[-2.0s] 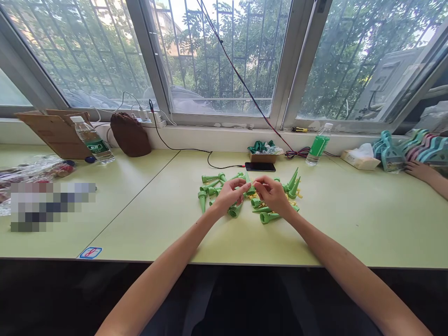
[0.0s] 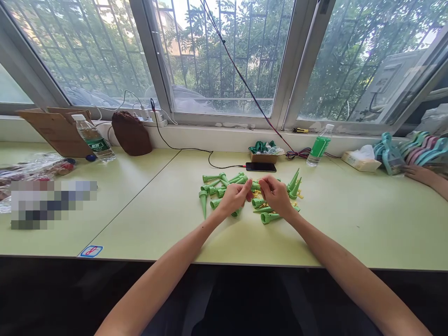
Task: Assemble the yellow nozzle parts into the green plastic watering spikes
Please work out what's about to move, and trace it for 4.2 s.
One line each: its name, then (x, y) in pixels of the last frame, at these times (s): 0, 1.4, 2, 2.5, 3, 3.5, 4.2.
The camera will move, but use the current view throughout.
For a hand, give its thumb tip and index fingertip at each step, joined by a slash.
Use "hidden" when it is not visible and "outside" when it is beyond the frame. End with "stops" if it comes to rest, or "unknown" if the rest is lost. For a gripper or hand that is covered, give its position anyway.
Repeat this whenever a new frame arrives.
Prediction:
left hand: (252, 180)/(252, 200) (257, 192)/(257, 187) (254, 190)/(256, 184) (249, 189)/(248, 185) (253, 185)/(250, 193) (254, 183)/(251, 189) (258, 192)/(253, 185)

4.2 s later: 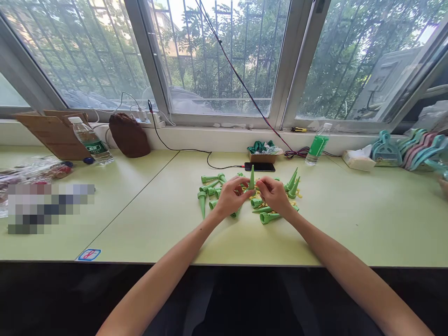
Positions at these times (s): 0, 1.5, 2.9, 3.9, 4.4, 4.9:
green plastic watering spike: (252, 180) (254, 188) (257, 190) (250, 181) (252, 184) (256, 181)
left hand: (256, 192)/(252, 185) (253, 182)/(252, 199) (251, 193)/(257, 188) (257, 190)/(250, 199) (257, 195)/(252, 193) (252, 184)/(249, 191)

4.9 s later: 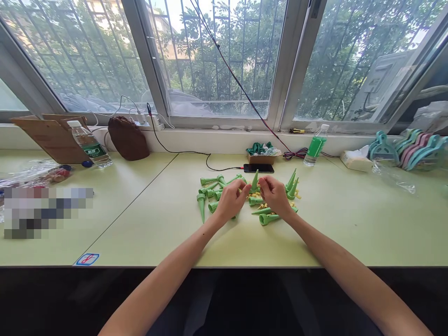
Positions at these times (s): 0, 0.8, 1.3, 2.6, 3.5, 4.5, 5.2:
green plastic watering spike: (255, 183) (257, 193) (253, 188) (253, 194) (251, 186) (253, 187) (255, 188)
left hand: (251, 186)/(248, 193) (257, 190)/(249, 201) (257, 196)/(252, 191) (253, 185)/(247, 204) (255, 192)/(253, 189) (258, 196)/(250, 196) (252, 194)/(254, 188)

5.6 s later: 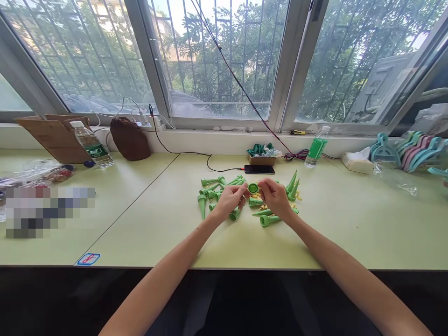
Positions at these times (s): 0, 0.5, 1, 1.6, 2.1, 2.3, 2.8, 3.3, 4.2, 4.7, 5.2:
left hand: (251, 185)/(249, 197) (253, 187)/(249, 197) (258, 197)/(253, 191) (251, 186)/(248, 193) (253, 185)/(251, 205) (254, 185)/(252, 206) (254, 186)/(250, 197) (259, 198)/(250, 193) (250, 184)/(250, 197) (254, 187)/(250, 202) (257, 194)/(250, 194)

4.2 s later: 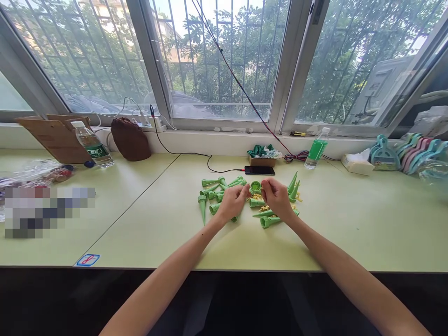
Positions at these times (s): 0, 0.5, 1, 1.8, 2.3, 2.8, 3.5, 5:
left hand: (251, 185)/(250, 198) (254, 188)/(250, 203) (258, 195)/(250, 195) (255, 191)/(250, 190) (252, 188)/(249, 186) (248, 182)/(252, 201) (254, 187)/(251, 199) (253, 187)/(251, 199)

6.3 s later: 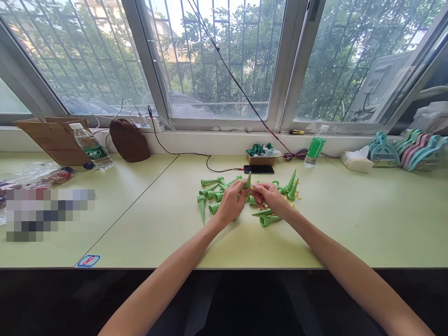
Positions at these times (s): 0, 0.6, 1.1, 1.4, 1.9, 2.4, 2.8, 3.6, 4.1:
small yellow nozzle part: (253, 188) (251, 190) (249, 195) (249, 197) (249, 196) (249, 195) (249, 195) (248, 195) hidden
left hand: (249, 189)/(254, 183) (254, 196)/(254, 177) (251, 200)/(250, 193) (251, 202)/(247, 199) (251, 200)/(248, 199) (252, 198)/(248, 196) (252, 200)/(248, 198) (252, 199)/(248, 198) (250, 202)/(248, 201)
right hand: (252, 184)/(257, 196) (251, 190)/(256, 199) (249, 195)/(256, 202) (248, 198)/(258, 205) (249, 196)/(256, 204) (250, 194)/(260, 200) (248, 195)/(256, 202) (248, 195)/(257, 201) (248, 197)/(257, 204)

